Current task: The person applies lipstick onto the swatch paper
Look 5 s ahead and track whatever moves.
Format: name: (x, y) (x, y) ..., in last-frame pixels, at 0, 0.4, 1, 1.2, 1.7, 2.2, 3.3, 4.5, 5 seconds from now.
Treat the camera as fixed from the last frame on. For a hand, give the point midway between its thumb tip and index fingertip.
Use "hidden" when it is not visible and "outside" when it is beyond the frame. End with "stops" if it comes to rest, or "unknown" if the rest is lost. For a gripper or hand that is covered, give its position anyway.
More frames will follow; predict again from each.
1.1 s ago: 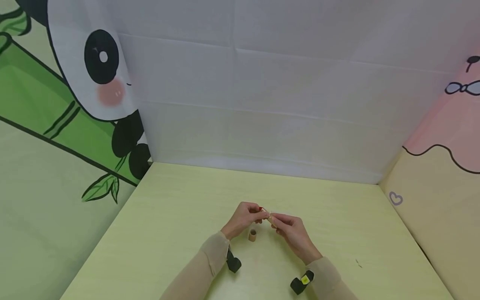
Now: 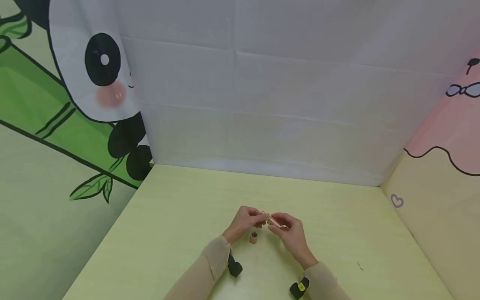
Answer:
rose-gold lipstick tube: (274, 221) (275, 222) (271, 228) (271, 228) (277, 218) (281, 214) (281, 215) (286, 212) (282, 217)
rose-gold lipstick cap: (253, 238) (253, 238) (253, 238) (253, 238) (257, 233) (261, 228) (256, 219) (263, 212) (262, 213)
left hand: (261, 217) (260, 220) (250, 231) (248, 235) (254, 233) (257, 230) (257, 222) (263, 211) (260, 214)
right hand: (263, 220) (263, 220) (262, 227) (263, 228) (270, 219) (274, 216) (274, 216) (278, 212) (274, 218)

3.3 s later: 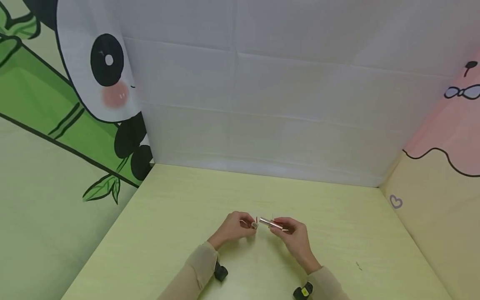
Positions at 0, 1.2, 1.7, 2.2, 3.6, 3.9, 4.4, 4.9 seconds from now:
rose-gold lipstick tube: (272, 223) (277, 221) (273, 226) (274, 226) (274, 230) (275, 233) hidden hidden
rose-gold lipstick cap: (248, 225) (255, 219) (253, 220) (257, 221) (267, 223) (271, 227) (273, 232) (276, 232)
left hand: (249, 228) (256, 218) (251, 221) (253, 221) (265, 226) (268, 231) (269, 235) (272, 234)
right hand: (265, 224) (270, 221) (265, 226) (265, 226) (262, 232) (261, 237) stops

